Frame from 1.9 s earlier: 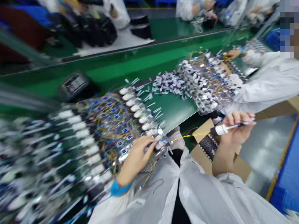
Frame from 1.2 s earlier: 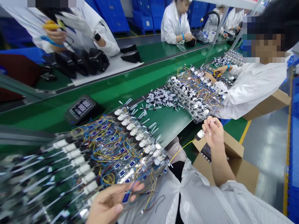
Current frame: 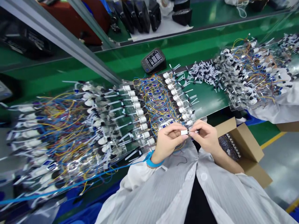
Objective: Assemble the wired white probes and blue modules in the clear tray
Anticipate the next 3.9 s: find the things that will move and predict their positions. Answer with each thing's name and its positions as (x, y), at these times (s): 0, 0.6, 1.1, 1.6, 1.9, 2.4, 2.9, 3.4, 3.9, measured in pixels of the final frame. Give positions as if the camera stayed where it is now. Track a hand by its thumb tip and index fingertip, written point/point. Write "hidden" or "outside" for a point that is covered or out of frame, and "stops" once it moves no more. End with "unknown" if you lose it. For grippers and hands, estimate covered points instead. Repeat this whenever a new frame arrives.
wired white probe with black end: hidden hidden hidden hidden (193, 139) (198, 133) (220, 136) (198, 129) (192, 122)
small blue wired module: (184, 132) (182, 134) (182, 137) (185, 141) (192, 152) (213, 137) (256, 139) (214, 113) (210, 108)
left hand: (189, 136)/(186, 131) (186, 137)/(185, 133) (184, 138)/(186, 135) (185, 142)/(188, 139) (186, 153)/(183, 152) (175, 159)/(175, 158) (179, 146)/(184, 146) (174, 187)/(190, 135) (191, 152)/(191, 148)
right hand: (189, 133)/(189, 133) (187, 134)/(188, 136) (186, 136)/(186, 137) (188, 139)/(187, 140) (196, 149)/(195, 148) (216, 133)/(217, 134) (264, 137)/(260, 136) (221, 109)/(217, 115) (215, 108)/(213, 113)

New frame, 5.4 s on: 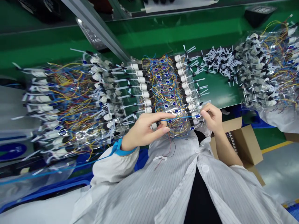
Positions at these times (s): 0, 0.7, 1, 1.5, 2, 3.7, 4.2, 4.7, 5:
wired white probe with black end: hidden (195, 113) (210, 111) (229, 107) (221, 110) hidden hidden (277, 113) (232, 118)
small blue wired module: hidden hidden hidden hidden hidden (178, 113) (168, 111) (152, 107) (159, 111)
left hand: (169, 130)/(173, 118) (176, 121)/(179, 117) (188, 115)/(188, 106) (185, 121)/(185, 121) (184, 115)/(184, 118) (182, 114)/(181, 111) (196, 109)/(195, 110) (155, 107)/(156, 104) (159, 113)/(161, 103)
right hand: (202, 111)/(203, 116) (207, 105)/(208, 100) (235, 107)/(239, 107) (268, 103)/(267, 105) (249, 111)/(250, 110) unknown

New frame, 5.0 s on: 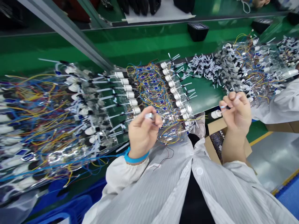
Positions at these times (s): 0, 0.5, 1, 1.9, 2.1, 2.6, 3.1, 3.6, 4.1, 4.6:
wired white probe with black end: (216, 114) (192, 124) hidden hidden hidden (195, 118) (197, 110) (182, 109) (185, 116) (185, 116)
small blue wired module: (149, 116) (169, 126) (170, 129) (174, 129) (175, 130) (198, 117) (205, 108) (187, 102) hidden hidden
left hand: (149, 118)/(150, 109) (177, 129)/(173, 122) (177, 130)/(176, 125) (179, 131)/(178, 127) (180, 132)/(180, 127) (178, 136)/(177, 133) (161, 121)/(167, 110) (178, 121)/(177, 115) (167, 124)/(171, 119) (167, 120)/(170, 117)
right hand: (232, 100)/(237, 99) (183, 126)/(184, 117) (177, 127)/(178, 126) (180, 130)/(187, 130) (179, 130)/(189, 133) (199, 118)/(210, 118) (209, 107)/(215, 104) (187, 100)/(193, 98) (184, 113)/(183, 114) (192, 95)/(195, 95)

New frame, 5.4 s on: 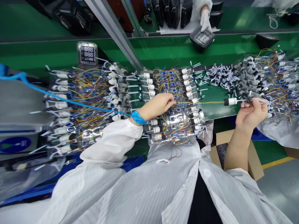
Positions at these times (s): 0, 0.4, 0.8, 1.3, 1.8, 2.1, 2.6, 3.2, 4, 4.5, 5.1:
wired white probe with black end: (231, 101) (246, 101) outside (260, 119) (193, 132) hidden hidden hidden hidden (193, 123) (194, 106)
small blue wired module: hidden hidden (191, 105) (163, 106) (176, 136) (179, 133) (179, 129) (179, 129) (181, 129) (190, 129) (194, 100)
left hand: (176, 102)/(172, 104) (183, 102)/(182, 98) (197, 108)/(196, 109) (166, 110)/(168, 100) (178, 144)/(181, 134) (186, 139)/(181, 130) (182, 132)/(179, 129) (182, 131)/(182, 130) (183, 133)/(182, 132) (186, 137)/(186, 132) (174, 104)/(172, 107)
right hand: (255, 100)/(260, 104) (284, 93)/(279, 99) outside outside/(291, 110) (191, 128)/(191, 128) (182, 134)/(182, 134) (184, 130)/(185, 131) (185, 127)/(184, 129) (185, 129)/(184, 129) (196, 127)/(196, 127) (198, 98)/(200, 101)

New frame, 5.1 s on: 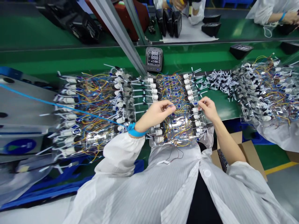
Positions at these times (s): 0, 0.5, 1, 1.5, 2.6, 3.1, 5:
wired white probe with black end: (195, 110) (196, 115) stops
wired white probe with black end: hidden (195, 110) (195, 110) (195, 110) (239, 95) (216, 93) hidden
left hand: (177, 107)/(174, 110) (176, 115)/(177, 116) (177, 110)/(178, 109) (191, 112)/(194, 110) (189, 112)/(193, 112) (193, 113)/(190, 112) (190, 110)/(193, 103)
right hand: (199, 101)/(201, 104) (198, 117)/(199, 110) (198, 115)/(203, 109) (202, 123)/(200, 121) (269, 91)/(268, 91) (240, 87)/(237, 87) unknown

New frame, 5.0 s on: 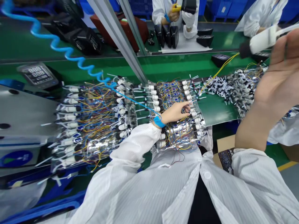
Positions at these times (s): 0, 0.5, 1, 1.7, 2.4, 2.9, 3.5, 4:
wired white probe with black end: hidden hidden (265, 57) (215, 126) (187, 131) (186, 133) (186, 132) (187, 130)
small blue wired module: hidden hidden (193, 110) (182, 116) (177, 126) (178, 126) stops
left hand: (190, 114)/(193, 107) (184, 116)/(188, 111) (196, 113)/(198, 110) (185, 120)/(186, 109) (184, 129)/(181, 123) (185, 129)/(183, 122) (184, 127)/(182, 120) (184, 126)/(184, 120)

